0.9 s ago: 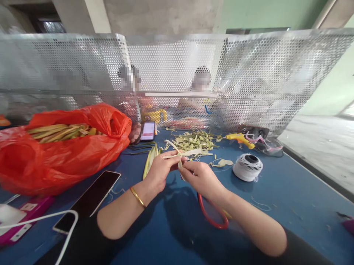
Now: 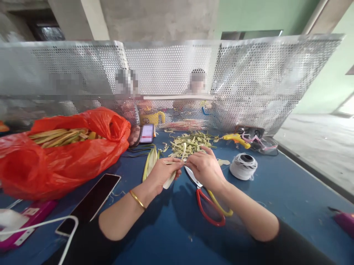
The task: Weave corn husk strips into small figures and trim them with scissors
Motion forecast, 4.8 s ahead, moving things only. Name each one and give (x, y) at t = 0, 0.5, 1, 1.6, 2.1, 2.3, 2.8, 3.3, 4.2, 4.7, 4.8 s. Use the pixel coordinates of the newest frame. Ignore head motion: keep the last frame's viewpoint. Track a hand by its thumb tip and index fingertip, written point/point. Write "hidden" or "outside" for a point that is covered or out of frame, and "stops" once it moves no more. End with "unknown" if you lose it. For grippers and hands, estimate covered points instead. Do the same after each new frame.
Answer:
cross-shaped corn husk figure: (183, 161) (189, 176) (188, 161) (185, 156) (178, 154) (179, 154) (178, 154) (180, 152) (185, 164) stops
left hand: (189, 163)/(183, 164) (190, 167)/(193, 176) (187, 158)/(189, 160) (189, 159)/(184, 153) (183, 156)/(180, 152) (182, 155)/(181, 153) (180, 153)/(181, 155) (179, 149)/(183, 151) (187, 161)/(187, 164) (190, 163)/(190, 164) (190, 165)/(189, 165)
right hand: (186, 162)/(188, 170) (183, 165)/(188, 171) (198, 148)/(196, 150) (184, 165)/(188, 173) (184, 162)/(187, 167) (187, 158)/(190, 160) (191, 155)/(197, 167) (194, 144)/(195, 150) (187, 155)/(188, 158) (188, 154)/(192, 160) (189, 154)/(194, 160)

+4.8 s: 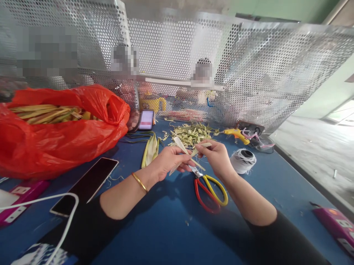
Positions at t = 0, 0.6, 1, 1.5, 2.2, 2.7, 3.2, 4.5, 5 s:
cross-shaped corn husk figure: (190, 157) (190, 158) (189, 158) (184, 149) (180, 149) (191, 168) (196, 190) stops
pale corn husk strip: (227, 155) (227, 155) (227, 155) (227, 155) (227, 155) (222, 147) (219, 140) (203, 145) (205, 149)
left hand: (194, 156)/(192, 155) (193, 152)/(192, 160) (193, 155)/(192, 160) (182, 147)/(186, 148) (184, 147)/(186, 151) (194, 168)/(193, 169) (193, 169)/(188, 165) (208, 156)/(199, 150) (201, 161)/(201, 154)
right hand: (195, 145)/(198, 151) (194, 143)/(198, 153) (198, 140)/(203, 151) (198, 142)/(197, 142) (216, 138)/(210, 139) (220, 155)/(216, 159) (218, 141)/(217, 146) (201, 144)/(207, 153) (206, 146)/(206, 147)

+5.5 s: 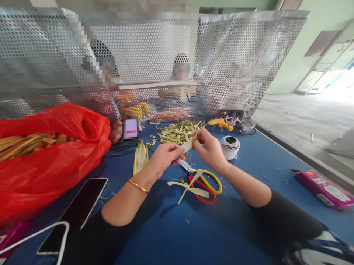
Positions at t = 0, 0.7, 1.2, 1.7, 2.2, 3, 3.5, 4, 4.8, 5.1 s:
cross-shaped corn husk figure: (188, 187) (188, 187) (188, 187) (188, 187) (205, 165) (213, 174) (207, 180) (181, 178) stops
pale corn husk strip: (187, 146) (184, 142) (174, 136) (170, 135) (159, 133) (156, 135) (158, 136) (158, 136) (164, 136) (171, 141)
scissors with red and yellow handles: (198, 177) (198, 177) (198, 177) (194, 174) (210, 164) (210, 162) (204, 158) (195, 159) (199, 127) (203, 142)
left hand: (185, 150)/(184, 156) (177, 145)/(175, 149) (173, 141)/(171, 148) (170, 142)/(171, 145) (167, 136)/(164, 139) (165, 134)/(162, 136) (166, 135)/(164, 138) (167, 135)/(165, 138) (176, 138)/(175, 139) (178, 140)/(176, 141)
right hand: (194, 141)/(192, 139) (197, 134)/(199, 135) (200, 159)/(199, 158) (207, 185)/(195, 171) (224, 166)/(209, 156) (216, 166)/(208, 152) (216, 161)/(205, 145) (207, 172)/(194, 145) (201, 136)/(205, 116) (182, 149)/(188, 138)

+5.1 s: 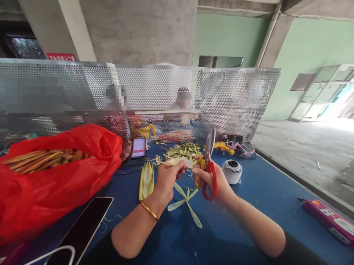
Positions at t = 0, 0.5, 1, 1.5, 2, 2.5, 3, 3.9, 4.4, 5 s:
pale corn husk strip: (180, 162) (186, 166) (191, 172) (189, 167) (176, 159) (178, 161) (175, 167) (191, 166) (193, 161) (191, 167)
scissors with red and yellow handles: (209, 165) (210, 164) (204, 166) (205, 163) (197, 175) (197, 176) (200, 176) (200, 183) stops
left hand: (186, 161)/(184, 162) (191, 168)/(187, 166) (195, 174)/(195, 173) (188, 167)/(189, 169) (175, 159)/(177, 160) (178, 161)/(180, 162) (182, 158)/(178, 160) (189, 172)/(188, 174) (183, 170)/(183, 170) (191, 170)/(190, 172)
right hand: (191, 170)/(195, 160) (196, 166)/(201, 161) (198, 172)/(198, 163) (195, 169)/(196, 160) (189, 180)/(189, 173) (187, 179)/(196, 185) (198, 180)/(202, 179) (198, 158)/(198, 161) (203, 152)/(204, 156) (195, 160)/(195, 165)

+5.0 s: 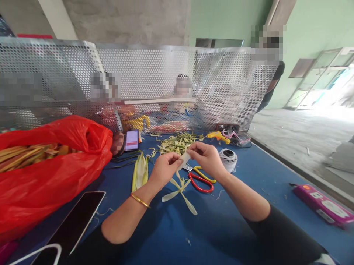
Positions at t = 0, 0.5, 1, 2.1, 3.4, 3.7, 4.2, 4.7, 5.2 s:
pale corn husk strip: (185, 158) (190, 150) (183, 149) (180, 151) (171, 148) (173, 149) (177, 155) (178, 157) (178, 159)
left hand: (185, 161)/(184, 163) (175, 163)/(179, 165) (170, 147)/(168, 155) (181, 151)/(178, 152) (180, 151)/(177, 155) (182, 153)/(178, 157) (186, 155)/(181, 155) (187, 157)/(181, 156) (188, 159)/(181, 157)
right hand: (189, 151)/(189, 155) (200, 142)/(199, 146) (198, 148)/(198, 151) (191, 149)/(192, 152) (182, 159)/(178, 162) (184, 156)/(181, 160) (184, 156)/(185, 159) (184, 157)/(189, 151) (183, 157)/(188, 153)

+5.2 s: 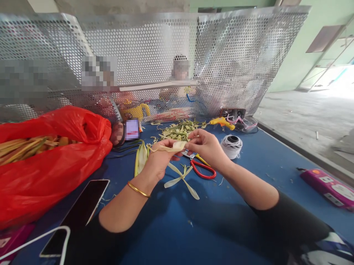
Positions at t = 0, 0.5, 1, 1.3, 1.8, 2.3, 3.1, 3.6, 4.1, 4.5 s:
pale corn husk strip: (178, 146) (172, 137) (173, 141) (174, 140) (178, 144) (174, 138) (177, 142) (174, 137) (178, 138) (180, 139)
left hand: (189, 146)/(182, 144) (178, 144)/(178, 145) (184, 145)/(182, 146) (187, 143)/(184, 145) (189, 144)/(184, 145) (181, 144)/(181, 146) (186, 142)/(185, 144) (182, 141)/(180, 146) (183, 141)/(182, 143) (185, 142)/(183, 146)
right hand: (184, 144)/(189, 140) (186, 144)/(180, 147) (185, 144)/(183, 149) (186, 145)/(186, 148) (186, 146)/(189, 142) (185, 143)/(185, 145) (187, 143)/(190, 141) (185, 143)/(184, 144) (186, 143)/(186, 145) (187, 142)/(188, 145)

